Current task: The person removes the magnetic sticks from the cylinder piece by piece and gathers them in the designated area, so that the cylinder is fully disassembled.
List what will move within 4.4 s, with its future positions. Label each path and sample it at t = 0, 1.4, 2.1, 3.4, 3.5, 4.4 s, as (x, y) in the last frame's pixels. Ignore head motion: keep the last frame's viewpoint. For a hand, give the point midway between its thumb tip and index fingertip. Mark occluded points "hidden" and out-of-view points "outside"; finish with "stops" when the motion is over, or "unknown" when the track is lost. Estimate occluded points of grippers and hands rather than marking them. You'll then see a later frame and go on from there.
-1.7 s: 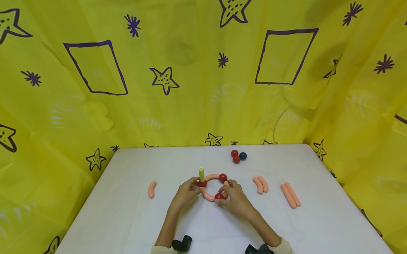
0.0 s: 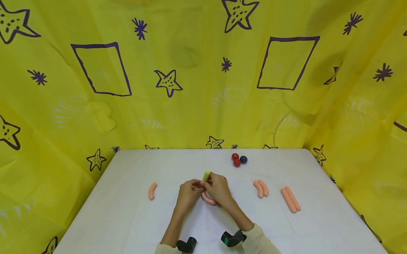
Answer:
yellow-green straight magnetic stick: (206, 176) (208, 175) (208, 174) (233, 170) (239, 171) (284, 179)
right hand: (206, 182) (208, 183) (209, 181) (234, 170) (240, 170) (288, 177)

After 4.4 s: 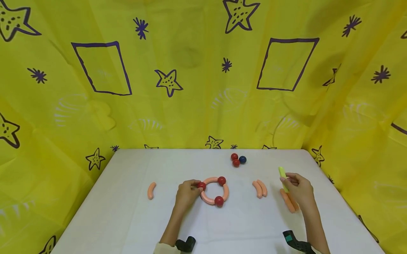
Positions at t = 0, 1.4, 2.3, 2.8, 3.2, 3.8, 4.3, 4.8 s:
yellow-green straight magnetic stick: (284, 179) (298, 198) stops
left hand: (205, 187) (205, 187) (205, 187) (205, 187) (205, 185) (215, 195) (215, 204) (216, 204)
right hand: (287, 177) (300, 195) (301, 183) (273, 177) (244, 184) (220, 201) stops

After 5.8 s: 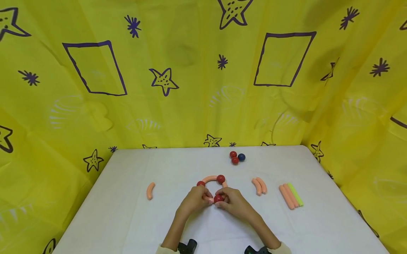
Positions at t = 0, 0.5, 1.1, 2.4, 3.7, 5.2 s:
curved pink magnetic stick: (209, 200) (208, 200) (207, 201) (204, 199) (201, 193) (185, 183)
curved pink magnetic stick: (210, 178) (211, 178) (211, 178) (214, 180) (221, 194) hidden
curved pink magnetic stick: (225, 185) (226, 185) (227, 186) (226, 199) (216, 217) (215, 217)
red magnetic ball: (200, 184) (203, 185) (202, 185) (204, 185) (211, 189) (211, 188)
red magnetic ball: (221, 179) (221, 178) (222, 180) (225, 185) (226, 208) (226, 207)
red magnetic ball: (218, 199) (220, 198) (220, 199) (217, 204) (201, 212) (201, 211)
left hand: (216, 202) (214, 203) (212, 200) (204, 198) (204, 197) (190, 184)
right hand: (218, 200) (220, 199) (220, 201) (223, 187) (215, 189) (214, 189)

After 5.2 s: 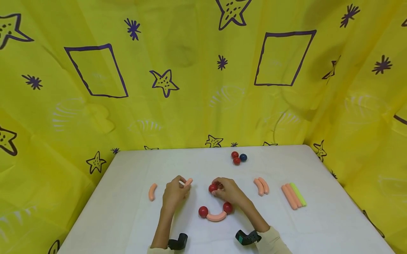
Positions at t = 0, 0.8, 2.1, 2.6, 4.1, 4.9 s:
curved pink magnetic stick: (186, 184) (144, 188) (147, 192) hidden (147, 192) (147, 192)
red magnetic ball: (213, 188) (213, 189) (213, 189) (213, 189) (207, 195) (207, 196)
red magnetic ball: (203, 212) (203, 212) (203, 212) (203, 212) (206, 222) (208, 223)
left hand: (191, 185) (145, 190) (146, 188) (172, 180) (212, 197) (213, 199)

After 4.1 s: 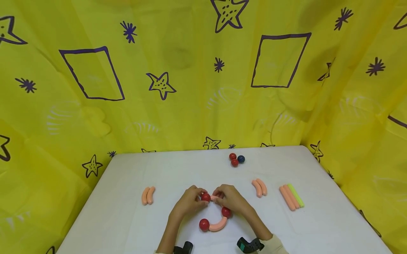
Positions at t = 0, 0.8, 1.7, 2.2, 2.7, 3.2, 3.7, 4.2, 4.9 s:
red magnetic ball: (205, 198) (205, 198) (204, 197) (201, 196) (199, 194) (199, 195) (202, 191) (213, 173) (219, 165)
left hand: (210, 200) (211, 201) (208, 201) (205, 199) (204, 197) (204, 198) (207, 194) (218, 176) (223, 168)

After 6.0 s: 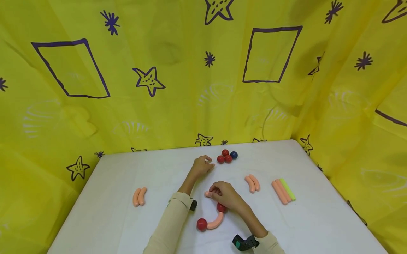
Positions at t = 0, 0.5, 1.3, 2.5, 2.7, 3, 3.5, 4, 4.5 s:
curved pink magnetic stick: (210, 195) (210, 195) (214, 197) (201, 204) (202, 204) (201, 204) (202, 206) (201, 203) (185, 189)
curved pink magnetic stick: (216, 222) (216, 222) (216, 222) (226, 207) stops
red magnetic ball: (221, 207) (221, 207) (220, 205) (211, 194) stops
red magnetic ball: (202, 224) (201, 224) (202, 224) (227, 215) stops
left hand: (216, 164) (214, 168) (214, 193) (207, 203) (207, 203) (207, 203) (209, 204) (206, 200) (191, 185)
right hand: (211, 194) (213, 193) (223, 207) (213, 195) stops

